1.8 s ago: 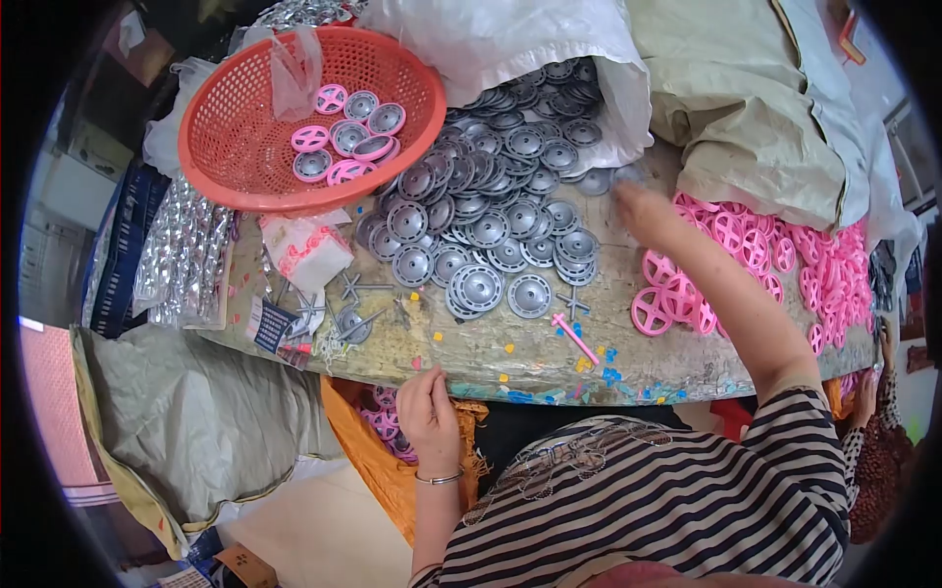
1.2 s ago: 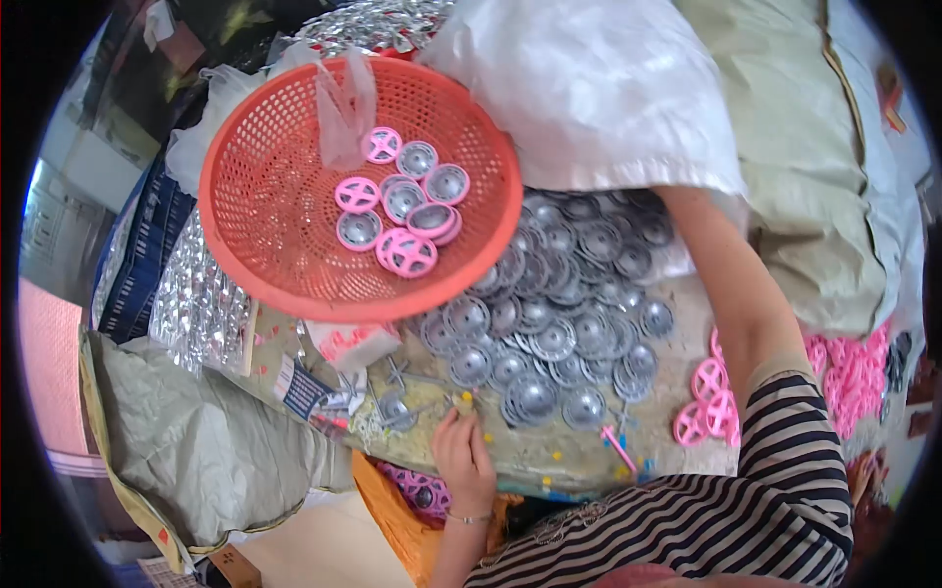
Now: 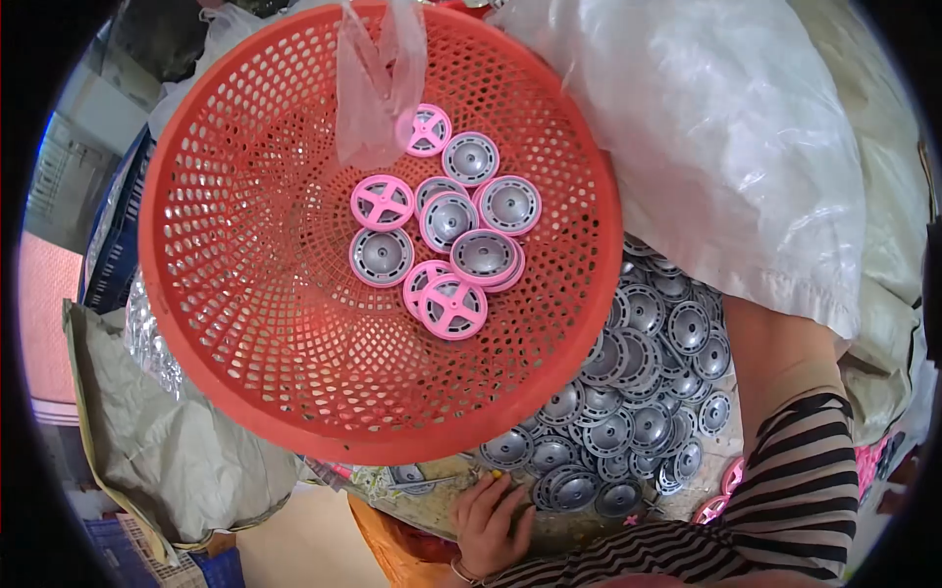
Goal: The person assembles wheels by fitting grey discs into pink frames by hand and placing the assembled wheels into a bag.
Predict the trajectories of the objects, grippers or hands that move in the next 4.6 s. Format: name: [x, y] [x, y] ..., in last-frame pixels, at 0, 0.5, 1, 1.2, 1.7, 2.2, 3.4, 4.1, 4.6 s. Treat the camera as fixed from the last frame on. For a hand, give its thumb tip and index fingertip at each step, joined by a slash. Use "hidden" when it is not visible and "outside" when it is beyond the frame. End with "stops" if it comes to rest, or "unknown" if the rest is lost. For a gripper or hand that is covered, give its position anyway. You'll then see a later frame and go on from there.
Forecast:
handful of grey discs: hidden hidden hidden hidden hidden hidden hidden [727, 322] [780, 469]
left hand: [528, 510]/[521, 490] [530, 507]/[525, 488] [527, 503]/[524, 486] [525, 507]/[528, 490] [529, 501]/[528, 483] [530, 505]/[529, 487] [534, 506]/[533, 486] [534, 520]/[532, 504] [541, 573]/[536, 563]

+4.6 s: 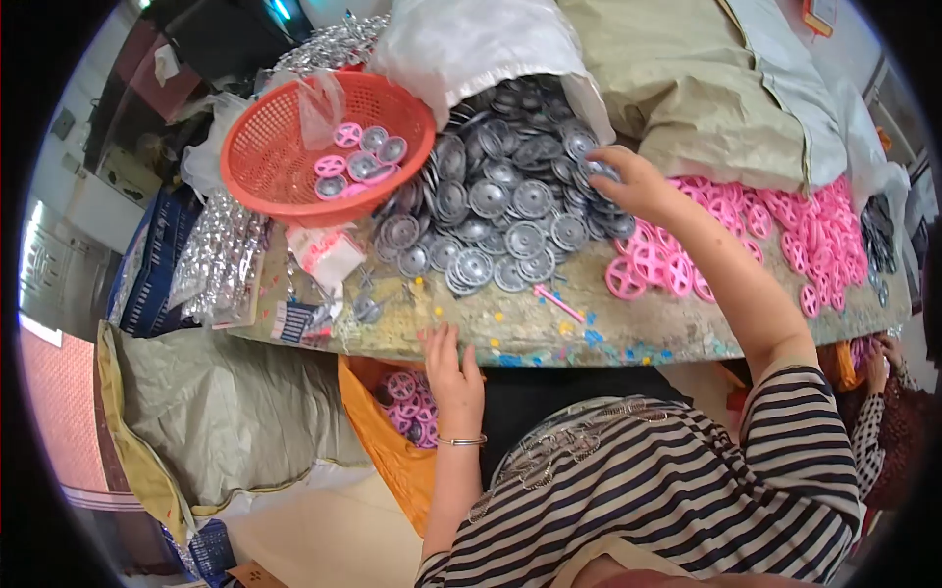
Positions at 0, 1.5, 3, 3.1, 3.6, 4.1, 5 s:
pink wheel frame: [626, 278] [515, 336] [483, 358] [436, 376] hidden hidden hidden
grey disc: hidden [568, 229] [483, 360] [437, 378] hidden hidden hidden
pink wheel frame: hidden [619, 278] [619, 278] [619, 278] [623, 278] [549, 348] [535, 323]
left hand: [469, 350]/[455, 329] [499, 341]/[505, 323] [481, 370]/[470, 344] [435, 385]/[421, 363] [466, 389]/[458, 370] [546, 351]/[543, 335] [531, 332]/[527, 307]
right hand: [593, 183]/[589, 155] [575, 239]/[560, 223] [569, 328]/[560, 313] [599, 301]/[591, 287] [622, 290]/[626, 273] [585, 297]/[585, 290] [553, 309]/[545, 290]

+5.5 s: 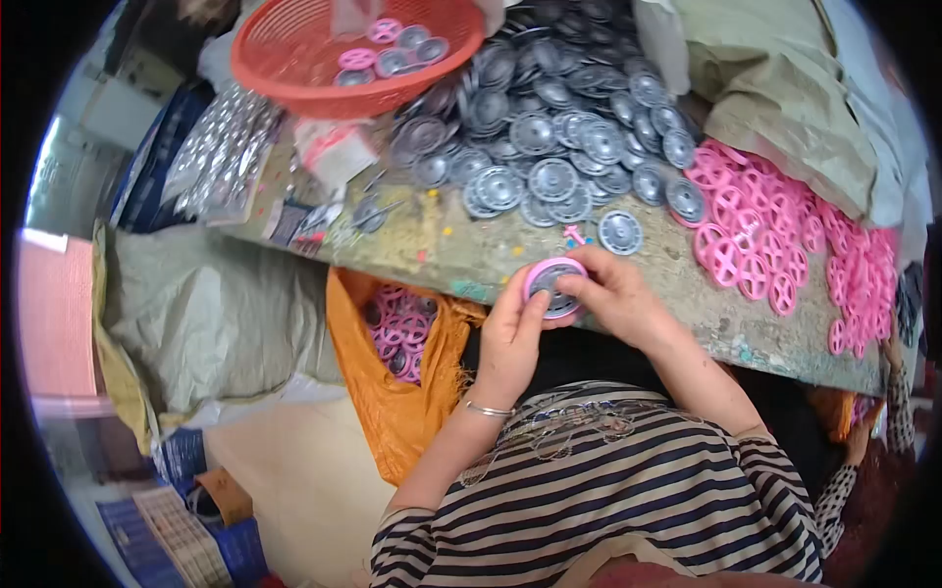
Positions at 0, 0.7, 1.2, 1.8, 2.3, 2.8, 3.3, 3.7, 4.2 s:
pink wheel frame: hidden [756, 227] [585, 253] [514, 286] [527, 285] [525, 305] hidden hidden hidden
grey disc: hidden hidden hidden [557, 162] [530, 286] [527, 308] hidden hidden hidden
pink wheel frame: hidden hidden hidden hidden hidden hidden [710, 167] [606, 231] [539, 290]
left hand: [549, 296]/[544, 261] [391, 345]/[353, 317] [572, 311]/[564, 262] [498, 289]/[511, 273] [514, 295]/[515, 264] [504, 306]/[510, 282] [412, 319]/[386, 295] [546, 308]/[525, 257] [529, 292]/[538, 274]
right hand: [560, 283]/[555, 268] [747, 226]/[767, 197] [592, 281]/[591, 239] [562, 176]/[556, 159] [540, 289]/[529, 247] [542, 300]/[532, 279] [706, 173]/[728, 161] [615, 238]/[619, 222] [605, 146]/[620, 114]

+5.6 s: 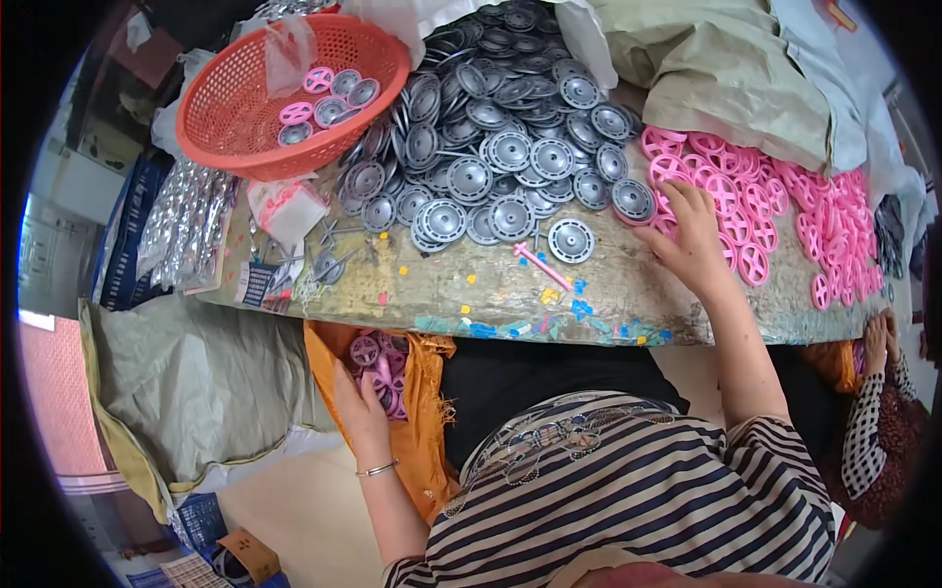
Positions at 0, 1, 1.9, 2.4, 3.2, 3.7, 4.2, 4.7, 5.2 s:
pink wheel frame: [658, 215] [514, 316] [502, 315] [526, 330] hidden hidden hidden hidden hidden
grey disc: hidden hidden [510, 315] [528, 332] hidden hidden hidden hidden hidden
pink wheel frame: hidden [673, 254] [673, 254] [673, 254] [650, 254] [529, 315] [520, 326] [505, 341] [517, 351]
grey disc: [633, 201] [526, 294] [620, 219] [620, 219] [620, 219] [616, 216] [535, 319] [523, 333] [524, 348]
left hand: [362, 375]/[344, 360] [483, 300]/[507, 274] [476, 319]/[494, 294] [516, 337]/[517, 308] [412, 356]/[397, 330] [506, 320]/[519, 301] [517, 330]/[517, 298] [497, 349]/[498, 315] [504, 350]/[506, 329]
right hand: [646, 227]/[662, 183] [527, 332]/[514, 262] [531, 345]/[503, 290] [530, 330]/[519, 315] [639, 290]/[664, 223] [620, 236]/[619, 205] [536, 314]/[521, 271] [519, 334]/[507, 321] [527, 340]/[516, 334]

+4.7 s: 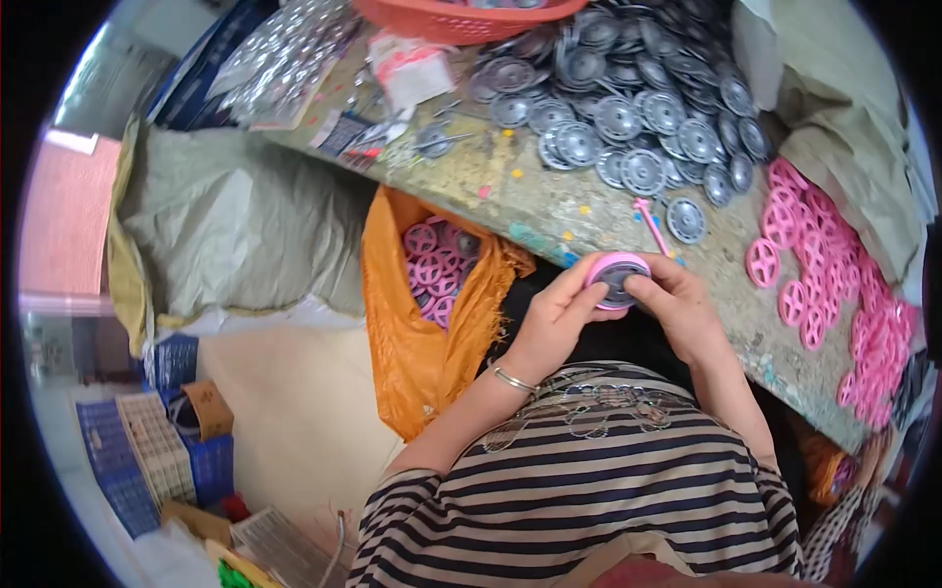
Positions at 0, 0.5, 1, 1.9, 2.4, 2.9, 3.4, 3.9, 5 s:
pink wheel frame: [762, 263] [762, 263] [761, 261] [606, 264] [615, 263] [482, 256] hidden hidden hidden
grey disc: [684, 220] [684, 220] [684, 220] [692, 212] [623, 264] [490, 256] hidden hidden hidden
pink wheel frame: hidden [782, 226] [782, 226] [782, 226] [782, 226] [782, 226] [685, 235] [586, 250] [590, 282]
grey disc: hidden hidden hidden hidden hidden hidden [667, 169] [644, 160] [587, 288]
left hand: [600, 286]/[610, 255] [609, 290]/[613, 271] [443, 265]/[428, 235] [609, 259]/[617, 243] [616, 267]/[620, 236] [488, 254]/[491, 233] [584, 259]/[578, 219] [569, 244]/[583, 229] [577, 289]/[582, 260]
right hand: [628, 281]/[618, 264] [632, 290]/[618, 281] [765, 261]/[785, 239] [697, 217]/[704, 196] [645, 257]/[644, 228] [722, 243]/[732, 222] [675, 265]/[705, 205] [650, 177]/[649, 146] [594, 286]/[588, 249]

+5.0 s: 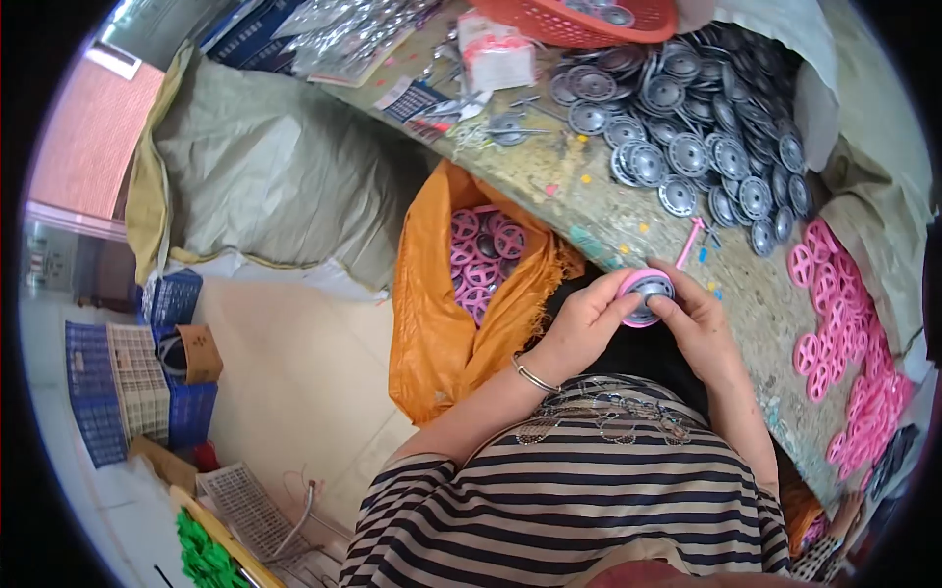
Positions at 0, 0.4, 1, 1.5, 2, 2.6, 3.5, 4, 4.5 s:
orange woven bag: [471, 291] [471, 291] [466, 281] [408, 312] [418, 307] [439, 297] [454, 318] stops
pink wheel frame: [645, 295] [563, 292] hidden hidden hidden hidden hidden hidden hidden
grey disc: [648, 300] [558, 296] hidden hidden hidden hidden hidden hidden hidden
grey disc: [677, 196] [677, 196] [677, 196] [677, 196] [677, 196] [677, 196] [706, 216] [700, 318] [798, 278]
left hand: [634, 300]/[641, 274] [540, 299]/[547, 270] [429, 300]/[418, 291] [281, 305]/[271, 303] [505, 246]/[500, 241] [520, 244]/[515, 236] [599, 316]/[607, 306] [709, 304]/[712, 278] [711, 344]/[716, 329]
right hand: [650, 300]/[649, 265] [568, 299]/[568, 279] [504, 341]/[519, 307] [473, 366]/[489, 353] [482, 364]/[500, 357] [494, 352]/[508, 344] [705, 240]/[710, 224] [714, 323]/[720, 299] [806, 272]/[806, 267]

